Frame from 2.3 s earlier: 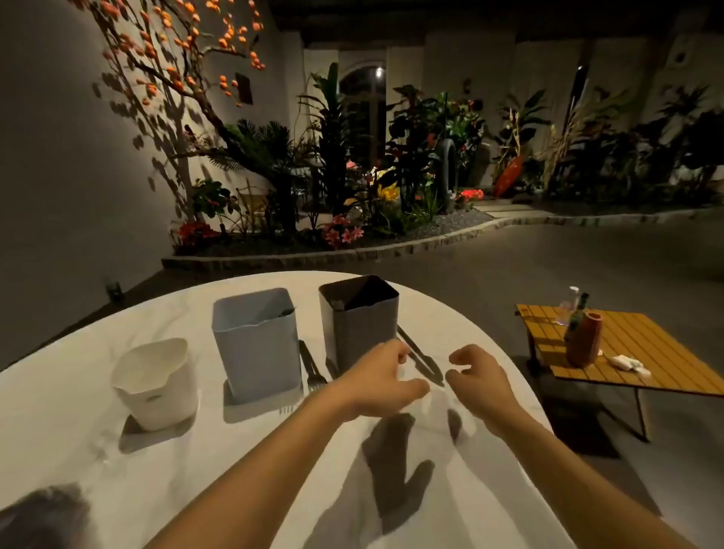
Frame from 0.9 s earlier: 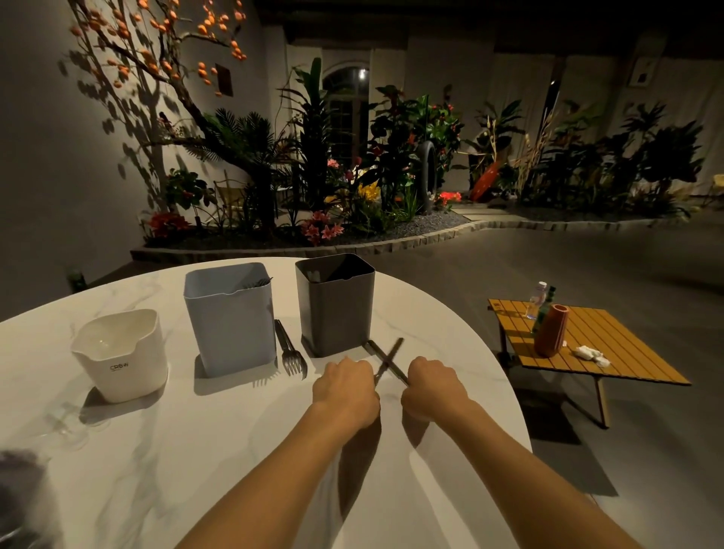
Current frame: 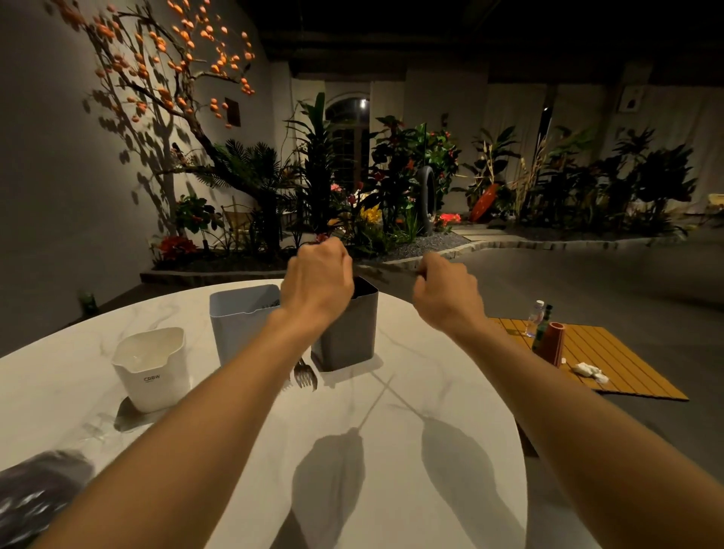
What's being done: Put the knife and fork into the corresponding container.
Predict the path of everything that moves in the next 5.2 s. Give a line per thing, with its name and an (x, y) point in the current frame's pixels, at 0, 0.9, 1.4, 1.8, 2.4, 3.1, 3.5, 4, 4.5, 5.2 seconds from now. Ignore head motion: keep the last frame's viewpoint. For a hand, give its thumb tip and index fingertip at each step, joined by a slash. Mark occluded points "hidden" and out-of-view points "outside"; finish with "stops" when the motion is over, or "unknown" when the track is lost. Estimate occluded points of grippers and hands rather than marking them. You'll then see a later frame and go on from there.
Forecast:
black plastic knife: (358, 263) (326, 247) hidden hidden hidden hidden hidden hidden hidden hidden
black plastic knife: (405, 269) (368, 282) hidden hidden hidden hidden hidden hidden hidden hidden
black plastic fork: (302, 371) (302, 371) (302, 371) (296, 359) (313, 369) (287, 286) (226, 261) hidden hidden hidden
black plastic fork: (307, 371) (307, 371) (307, 371) (304, 367) (313, 373) (308, 290) (277, 272) hidden hidden hidden
left hand: (347, 253)/(343, 258) (322, 262)/(322, 263) (323, 291)/(317, 297) (308, 386)/(307, 368) (315, 387)/(304, 374) (273, 262)/(279, 259) (215, 252)/(220, 234) (226, 296)/(224, 269) (112, 375)/(118, 374) (115, 457)/(113, 432)
right hand: (423, 274)/(424, 275) (388, 283)/(378, 279) (354, 296)/(357, 297) (311, 397)/(307, 374) (324, 394)/(325, 373) (319, 258)/(313, 248) (280, 247)/(268, 231) (267, 303)/(252, 267) (164, 369)/(151, 362) (126, 441)/(133, 439)

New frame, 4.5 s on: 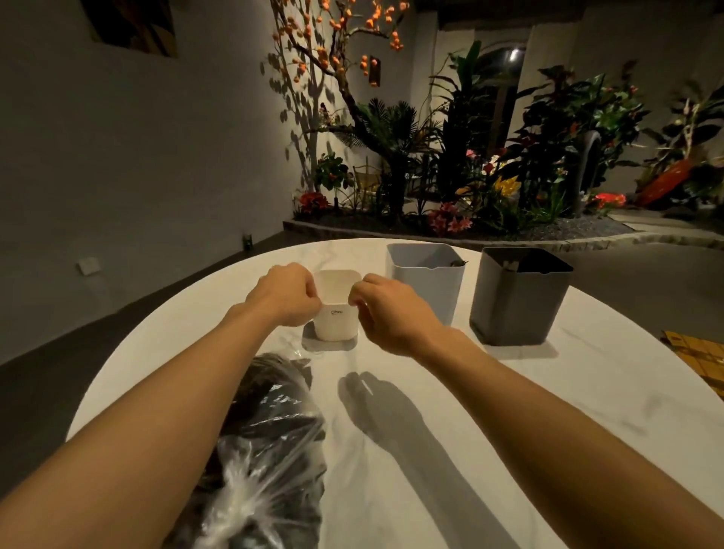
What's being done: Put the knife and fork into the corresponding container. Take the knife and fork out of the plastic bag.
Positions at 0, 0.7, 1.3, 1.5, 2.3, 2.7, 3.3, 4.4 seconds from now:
small clear plastic utensil: hidden hidden (302, 273) (325, 268) hidden hidden hidden hidden
clear plastic bag of cutlery: (260, 464) (260, 464) (260, 464) (260, 464) (260, 464) (260, 464) (214, 509) (225, 436)
left hand: (312, 302)/(317, 302) (306, 372)/(304, 350) (301, 245)/(305, 253) (327, 256)/(333, 256) (315, 283)/(329, 276) (289, 315)/(308, 313) (229, 523)/(211, 493) (230, 446)/(237, 425)
right hand: (359, 307)/(347, 299) (315, 362)/(318, 361) (352, 268)/(350, 271) (364, 262)/(358, 261) (355, 286)/(341, 268) (323, 318)/(305, 298) (240, 517)/(221, 480) (239, 437)/(242, 414)

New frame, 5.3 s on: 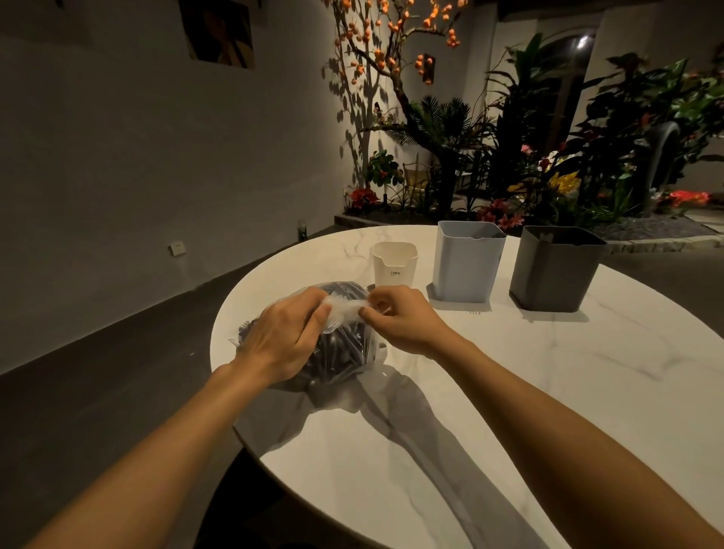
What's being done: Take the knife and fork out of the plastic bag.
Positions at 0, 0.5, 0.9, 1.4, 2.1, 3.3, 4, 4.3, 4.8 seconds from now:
clear plastic bag of cutlery: (326, 343) (327, 346) (327, 344) (326, 349) (329, 330) (318, 337) (323, 333) (321, 333) (312, 331)
left hand: (327, 305)/(325, 310) (343, 320)/(342, 296) (328, 297)/(309, 328) (311, 325)/(330, 329) (305, 344)/(321, 252) (312, 325)/(287, 293) (296, 321)/(293, 305) (284, 337)/(295, 296) (328, 326)/(334, 322)
right hand: (358, 306)/(361, 307) (355, 301)/(357, 297) (386, 296)/(385, 305) (403, 300)/(384, 280) (373, 339)/(369, 262) (379, 353)/(367, 290) (371, 332)/(350, 282) (382, 353)/(363, 291) (349, 323)/(357, 325)

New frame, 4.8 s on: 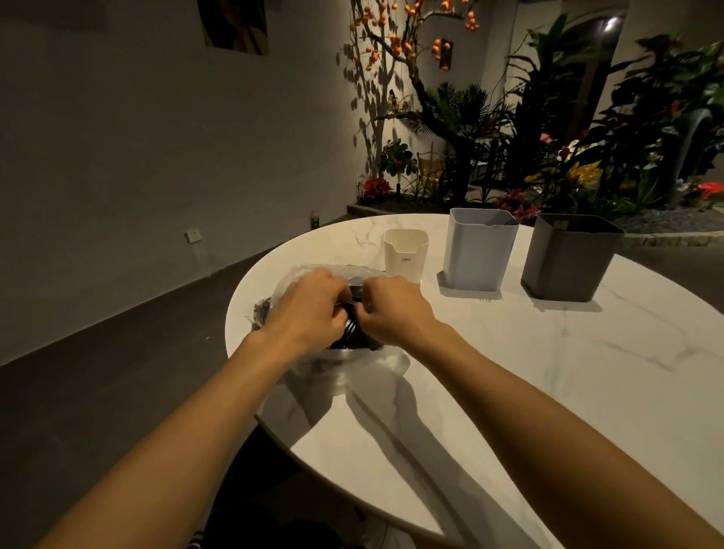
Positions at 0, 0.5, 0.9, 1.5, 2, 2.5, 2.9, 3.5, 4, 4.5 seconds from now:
small bunch of black cutlery: hidden hidden hidden (375, 309) (389, 299) (415, 306) (439, 314) (447, 305) (467, 296) (468, 302)
left hand: (338, 308)/(344, 304) (341, 326)/(346, 304) (338, 328)/(343, 303) (348, 324)/(360, 305) (349, 309)/(359, 283) (361, 340)/(356, 284) (340, 336)/(339, 299) (364, 326)/(360, 321) (379, 322)/(394, 331) (392, 316)/(394, 314)
right hand: (359, 305)/(366, 307) (348, 326)/(371, 314) (361, 331)/(374, 328) (383, 334)/(388, 318) (407, 328)/(404, 317) (432, 314)/(429, 316) (453, 322)/(458, 334) (459, 313)/(463, 326) (478, 306)/(481, 318) (478, 311)/(483, 326)

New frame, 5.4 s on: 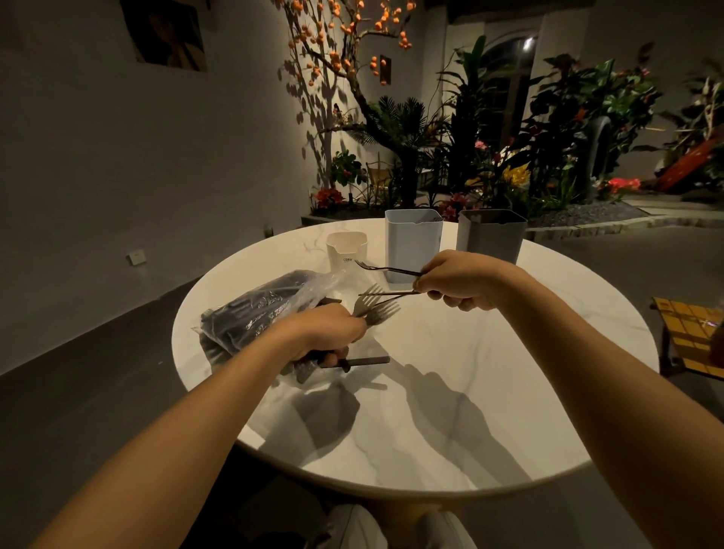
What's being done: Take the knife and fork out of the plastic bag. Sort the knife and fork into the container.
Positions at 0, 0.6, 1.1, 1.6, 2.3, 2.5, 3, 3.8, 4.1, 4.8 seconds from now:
small bunch of black cutlery: (407, 283) (466, 244) (429, 238) hidden hidden hidden hidden hidden hidden hidden
bunch of black plastic forks: (354, 319) (359, 305) (407, 256) (405, 270) (407, 271) (406, 271) (414, 261) (450, 240) (448, 239) (442, 229)
black plastic knife: hidden hidden hidden hidden hidden (422, 281) (461, 262) (512, 179) (493, 213) hidden
left hand: (352, 330)/(348, 339) (359, 314)/(356, 325) (439, 221)/(445, 251) (415, 253)/(430, 267) (422, 263)/(424, 276) (416, 262)/(421, 275) (419, 249)/(432, 262) (458, 229)/(462, 238) (458, 230)/(462, 239) (445, 219)/(452, 224)
right hand: (420, 291)/(423, 300) (481, 251)/(478, 265) (430, 248)/(419, 261) (421, 274)/(416, 261) (423, 271)/(419, 284) (424, 275)/(423, 285) (461, 256)/(459, 260) (503, 183)/(505, 182) (497, 221)/(492, 213) (501, 187)/(496, 194)

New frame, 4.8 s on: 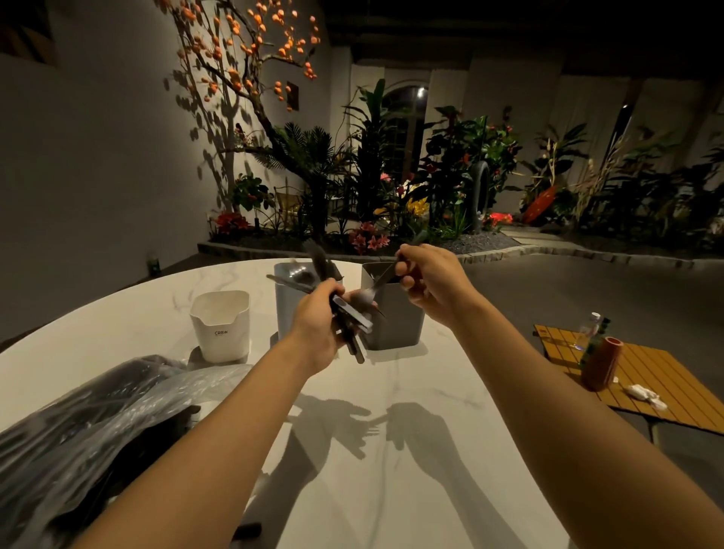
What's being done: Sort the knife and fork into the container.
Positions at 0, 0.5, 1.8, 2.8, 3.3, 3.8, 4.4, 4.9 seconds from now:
bunch of black plastic forks: (337, 301) (333, 302) (265, 274) (251, 284) (227, 286) (211, 285) (288, 295) (304, 254)
black plastic fork: (390, 272) (378, 268) (318, 263) hidden hidden hidden hidden hidden
black plastic fork: hidden hidden (260, 277) (247, 284) (254, 296) (296, 259) (300, 274) hidden
left hand: (341, 287)/(349, 295) (345, 268)/(356, 288) (264, 255)/(282, 261) (253, 261)/(263, 268) (226, 266)/(234, 269) (208, 271)/(219, 264) (293, 267)/(314, 281) (319, 256)/(321, 260)
right hand: (403, 251)/(399, 259) (397, 270)/(389, 272) (307, 274)/(317, 278) (299, 279)/(299, 282) (287, 301)/(282, 307) (320, 239)/(315, 240) (297, 252)/(314, 249) (296, 224)/(301, 232)

